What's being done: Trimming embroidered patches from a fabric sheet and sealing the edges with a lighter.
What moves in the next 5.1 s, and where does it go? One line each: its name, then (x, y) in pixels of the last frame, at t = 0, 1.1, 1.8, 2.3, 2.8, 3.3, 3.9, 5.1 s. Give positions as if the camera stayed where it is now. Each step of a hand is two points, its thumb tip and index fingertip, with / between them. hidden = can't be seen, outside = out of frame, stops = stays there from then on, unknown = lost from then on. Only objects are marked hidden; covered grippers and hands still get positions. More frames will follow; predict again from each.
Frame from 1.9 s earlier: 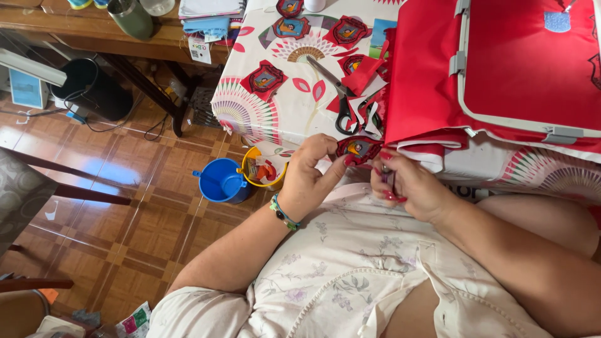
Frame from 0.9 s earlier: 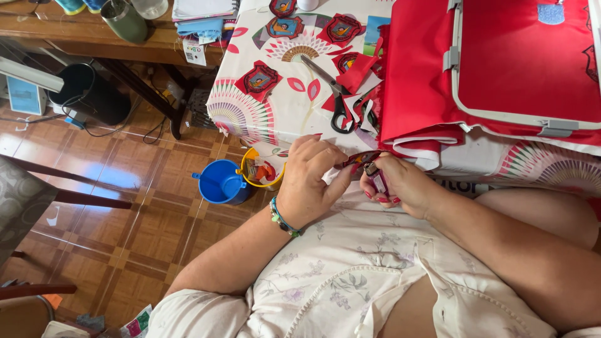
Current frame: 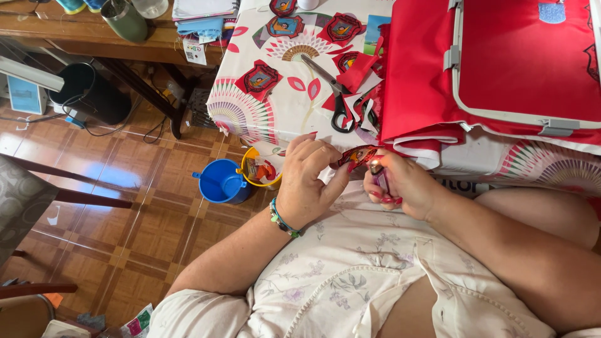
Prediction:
red embroidered shield patch: (358, 156) (360, 160) (353, 155) (354, 146) (350, 142) (353, 145) (352, 147) (354, 151)
purple lighter: (381, 180) (376, 182) (375, 177) (399, 155) (381, 177) (372, 181) (377, 175) (390, 157)
left hand: (352, 165)/(340, 164) (354, 168)/(345, 165) (350, 163)/(340, 162) (343, 153)/(343, 158) stops
right hand: (375, 159)/(371, 171) (374, 167)/(366, 179) (376, 159)/(364, 168) (375, 155)/(377, 154) (377, 159)/(363, 162) (370, 163)/(360, 150) (374, 154)/(365, 157) (371, 149)/(372, 157)

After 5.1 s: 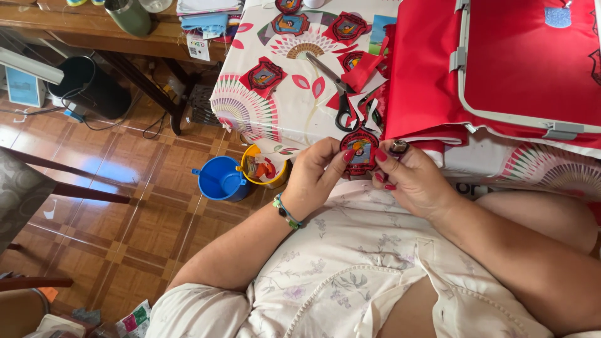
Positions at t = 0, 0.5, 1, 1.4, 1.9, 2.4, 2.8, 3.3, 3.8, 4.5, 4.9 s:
purple lighter: (394, 157) (396, 158) (383, 179) (376, 180) (374, 182) (372, 182) (371, 185) (382, 166) (383, 177) (369, 183) (371, 180)
left hand: (345, 152)/(347, 161) (355, 156)/(349, 169) (341, 149)/(332, 164) (347, 154)/(337, 166) (348, 157)/(336, 166) (350, 160)/(337, 169) (347, 158)/(335, 169) (342, 151)/(338, 172) (344, 153)/(344, 167) stops
right hand: (375, 149)/(376, 157) (374, 152)/(378, 161) (374, 163)/(366, 164) (372, 160)/(364, 142) (371, 163)/(362, 149) (372, 166)/(358, 158) (371, 162)/(356, 184) (378, 156)/(373, 159) (377, 154)/(364, 160) (373, 168)/(365, 166) (376, 163)/(372, 162)

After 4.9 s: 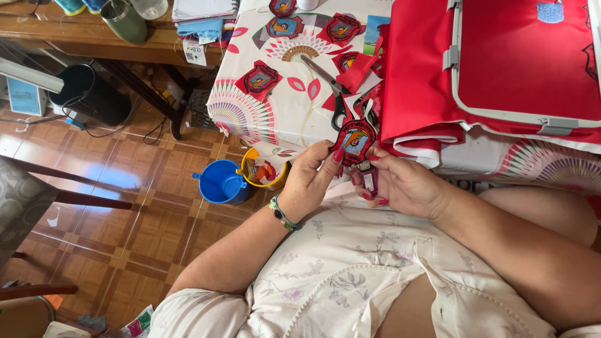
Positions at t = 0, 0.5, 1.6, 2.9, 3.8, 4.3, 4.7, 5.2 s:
red embroidered shield patch: (355, 142) (354, 144) (357, 150) (354, 150) (347, 155) (348, 164) (348, 167) (346, 168)
left hand: (339, 153)/(342, 166) (338, 152)/(337, 168) (336, 151)/(333, 165) (332, 151)/(331, 164) (331, 154)/(323, 168) (334, 163)/(325, 176) stops
right hand: (372, 161)/(368, 160) (378, 154)/(366, 156) (365, 169)/(350, 179) (375, 164)/(356, 162) (374, 169)/(363, 165) (376, 168)/(365, 163) (375, 165)/(363, 161) (381, 158)/(370, 156)

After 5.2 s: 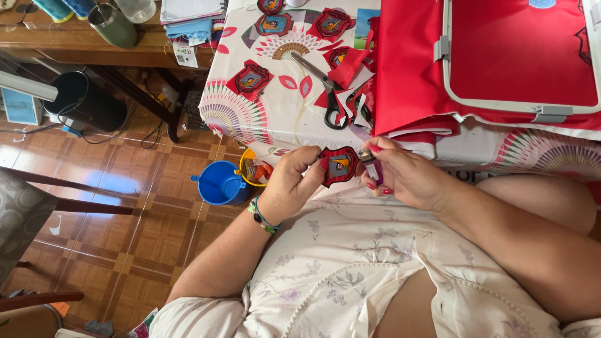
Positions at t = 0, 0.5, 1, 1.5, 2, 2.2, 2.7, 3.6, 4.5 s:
red embroidered shield patch: (339, 165) (351, 148) (342, 144) (342, 145) (340, 145) (339, 146) (340, 146) (342, 145) (342, 151)
purple lighter: (372, 167) (387, 153) (373, 175) (362, 181) (364, 178) stops
left hand: (323, 159)/(315, 176) (349, 166)/(339, 160) (327, 146)/(326, 151) (329, 147)/(326, 153) (329, 148)/(322, 155) (329, 149)/(322, 155) (327, 150)/(324, 155) (330, 147)/(325, 154) (331, 149)/(323, 147)
right hand: (375, 153)/(364, 152) (363, 151)/(366, 147) (369, 156)/(355, 154) (363, 165)/(351, 161) (365, 160)/(350, 156) (366, 159)/(353, 157) (368, 157)/(357, 153) (366, 159)/(352, 157) (365, 159)/(355, 159)

